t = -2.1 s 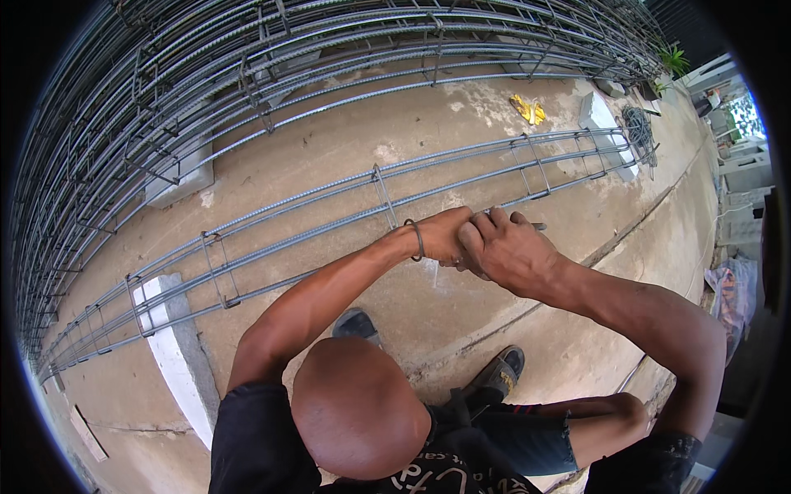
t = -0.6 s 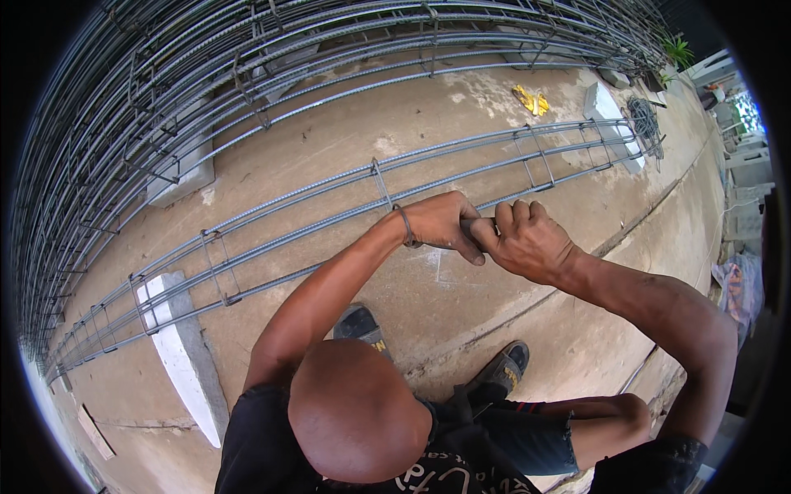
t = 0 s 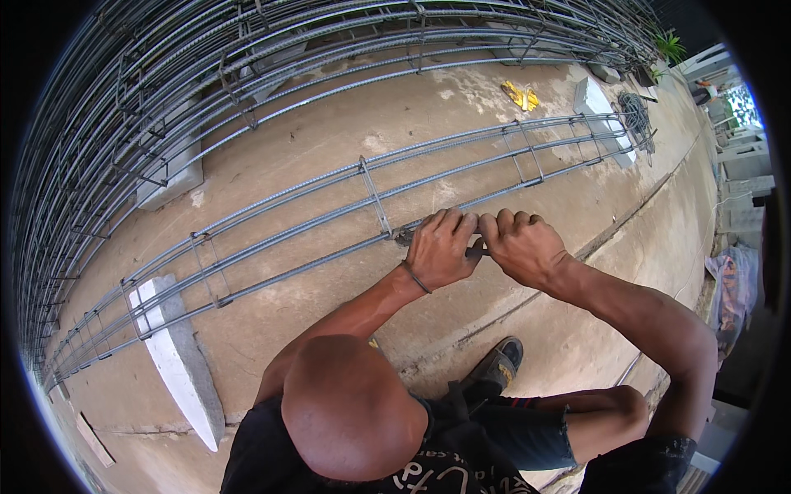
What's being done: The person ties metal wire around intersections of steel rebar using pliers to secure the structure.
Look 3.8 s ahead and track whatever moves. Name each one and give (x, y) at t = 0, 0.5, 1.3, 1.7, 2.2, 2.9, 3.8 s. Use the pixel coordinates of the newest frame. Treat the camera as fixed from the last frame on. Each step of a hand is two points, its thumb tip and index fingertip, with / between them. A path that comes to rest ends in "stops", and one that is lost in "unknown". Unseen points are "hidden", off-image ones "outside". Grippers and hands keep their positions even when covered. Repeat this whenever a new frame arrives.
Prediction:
steel end-cutting pliers with yellow band: (450, 235) (454, 245) (482, 306) stops
thin length of tie wire: hidden hidden (590, 288) (597, 280) (603, 289) (436, 226) (442, 233)
left hand: (474, 243)/(474, 223) (479, 276)/(489, 237) (360, 187)/(349, 201) (343, 184)/(336, 198) (352, 187)/(343, 202) (388, 189)/(375, 191) (411, 225)/(411, 219)
right hand: (507, 259)/(505, 236) (503, 266)/(503, 253) (610, 313)/(616, 302) (597, 290)/(605, 278) (607, 286)/(601, 288) (439, 226)/(438, 235) (438, 217)/(441, 226)

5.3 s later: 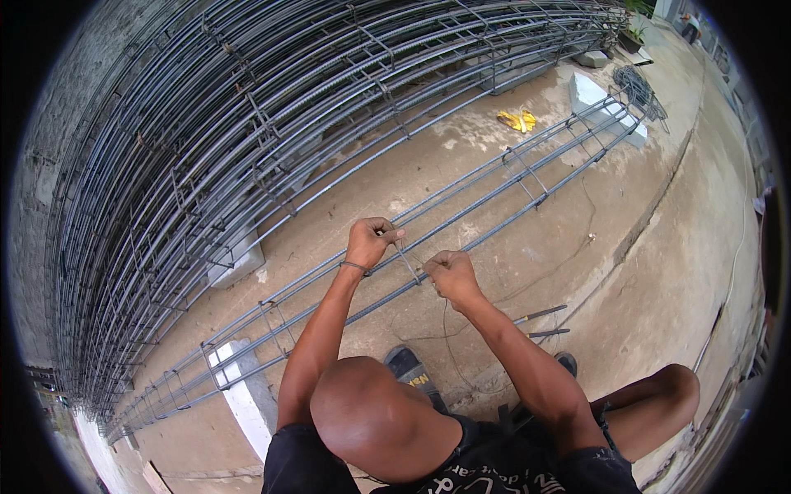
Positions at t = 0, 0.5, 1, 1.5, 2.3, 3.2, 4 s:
thin length of tie wire: (445, 309) (453, 310) (455, 308) (402, 252) (391, 253) (388, 243) (389, 241)
left hand: (403, 235)/(395, 237) (389, 232)/(390, 241) (387, 233)/(388, 241) (388, 261)/(387, 258) (393, 268)/(392, 266) (390, 247)/(393, 243) (388, 233)/(384, 237)
right hand: (427, 264)/(428, 269) (419, 274)/(423, 271) (418, 260)/(409, 246) (395, 235)/(399, 235) (388, 238)/(382, 225) (384, 242)/(382, 225) (383, 244)/(380, 233)

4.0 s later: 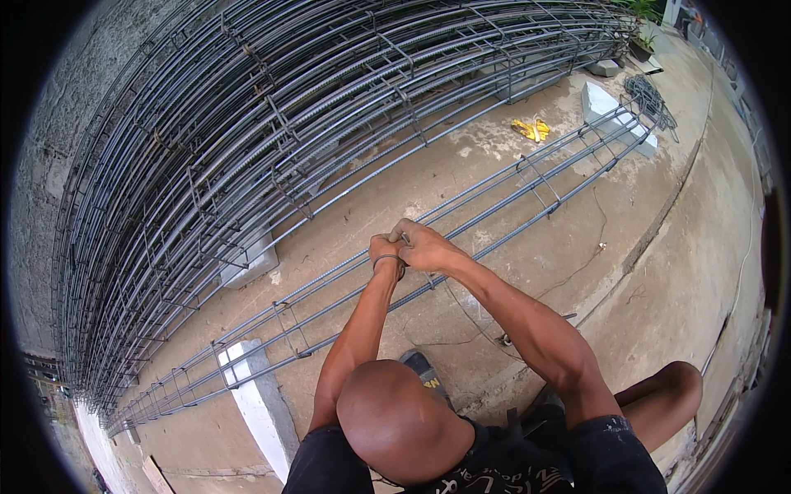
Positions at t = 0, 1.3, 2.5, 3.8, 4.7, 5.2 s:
thin length of tie wire: (405, 247) (417, 239) (429, 279) (435, 275) (408, 284) (437, 287)
left hand: (405, 239)/(400, 242) (401, 245)/(406, 252) (438, 287)/(434, 288) (421, 265)/(418, 264) (396, 259)/(405, 263) (428, 260)/(420, 259)
right hand: (401, 250)/(397, 239) (422, 225)/(422, 219) (415, 253)/(423, 251) (437, 257)/(440, 269) (481, 332)/(485, 344) (551, 340)/(544, 322)

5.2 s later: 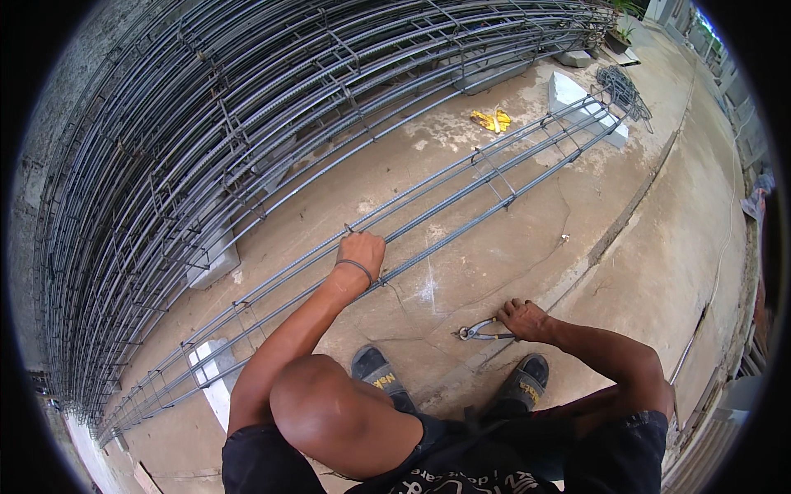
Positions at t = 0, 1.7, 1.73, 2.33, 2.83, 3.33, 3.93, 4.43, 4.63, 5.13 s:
steel end-cutting pliers with yellow band: (497, 330) (433, 275) (433, 276) (431, 269) (423, 268) (429, 255) (425, 255) (423, 273) (434, 285) (443, 270)
thin length of tie wire: (386, 283) (377, 287) (377, 287) (377, 287) (376, 283) (376, 271) (377, 267) (374, 228) (377, 224) (500, 263)
left hand: (376, 257)/(367, 255) (375, 272)/(374, 260) (375, 272)/(374, 259) (375, 273)/(377, 263) (377, 274)/(378, 266) (374, 266)/(378, 263) (352, 268)/(363, 262) (361, 245)/(383, 245) (380, 243)/(395, 245) (392, 243)/(395, 251)
right hand: (512, 333)/(503, 315) (408, 277)/(396, 291) (407, 277)/(394, 290) (400, 276)/(389, 285) (394, 277)/(383, 285) (391, 268)/(401, 260) (388, 264)/(396, 265) (380, 279)/(389, 280) (381, 288)/(394, 288) (420, 274)/(475, 269)

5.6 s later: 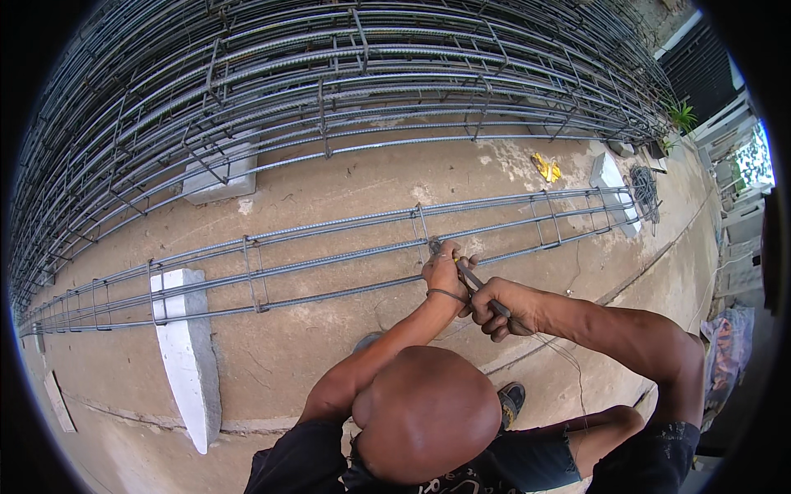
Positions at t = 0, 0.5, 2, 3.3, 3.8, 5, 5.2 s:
steel end-cutting pliers with yellow band: (472, 282) (468, 277) (478, 259) (479, 273) (507, 268) (374, 406) (354, 398)
thin length of tie wire: (566, 352) (591, 353) hidden (576, 344) (542, 359) (447, 362) (452, 357)
left hand: (452, 244)/(453, 251) (458, 236)/(463, 247) (457, 222)/(474, 234) (465, 238)/(475, 237) (502, 244)/(509, 250) (370, 376)/(358, 362) (371, 370)/(371, 350)
right hand: (475, 311)/(463, 314) (494, 313)/(502, 274) (516, 287)/(508, 274) (502, 310)/(499, 282) (533, 306)/(527, 303) (491, 346)/(480, 350) (499, 340)/(495, 343)

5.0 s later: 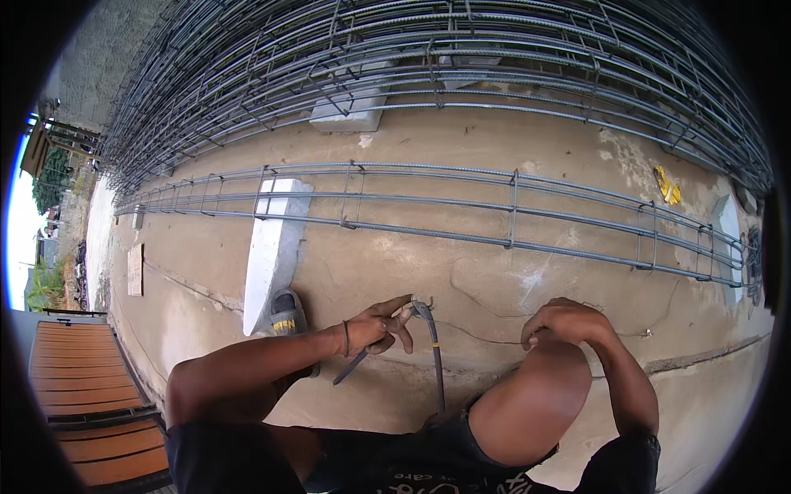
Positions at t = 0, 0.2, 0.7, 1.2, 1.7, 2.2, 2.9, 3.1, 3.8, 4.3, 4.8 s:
steel end-cutting pliers with yellow band: (405, 343) (393, 329) (292, 206) (347, 275) (357, 309) stops
thin length of tie wire: (492, 338) (499, 336) (478, 353) (445, 377) (366, 260) (351, 232) (403, 266) (414, 259) (462, 268) (450, 277) (393, 207)
left hand: (410, 310)/(413, 298) (415, 306)/(430, 293) (276, 176)/(312, 161) (347, 262)/(359, 279) (345, 194)/(363, 198) (344, 203)/(351, 211) (362, 258)/(369, 253) (344, 218)/(348, 209) (341, 205)/(345, 197) (330, 211)/(335, 204) (358, 250)/(360, 247)
right hand: (540, 344)/(529, 344) (549, 341)/(545, 343) (481, 393)/(473, 391) (403, 400)/(400, 399) (386, 312)/(385, 307) (350, 238)/(350, 242) (394, 281)/(393, 280) (407, 271)/(406, 269) (453, 273)/(462, 264) (441, 283)/(445, 279) (396, 231)/(395, 208)

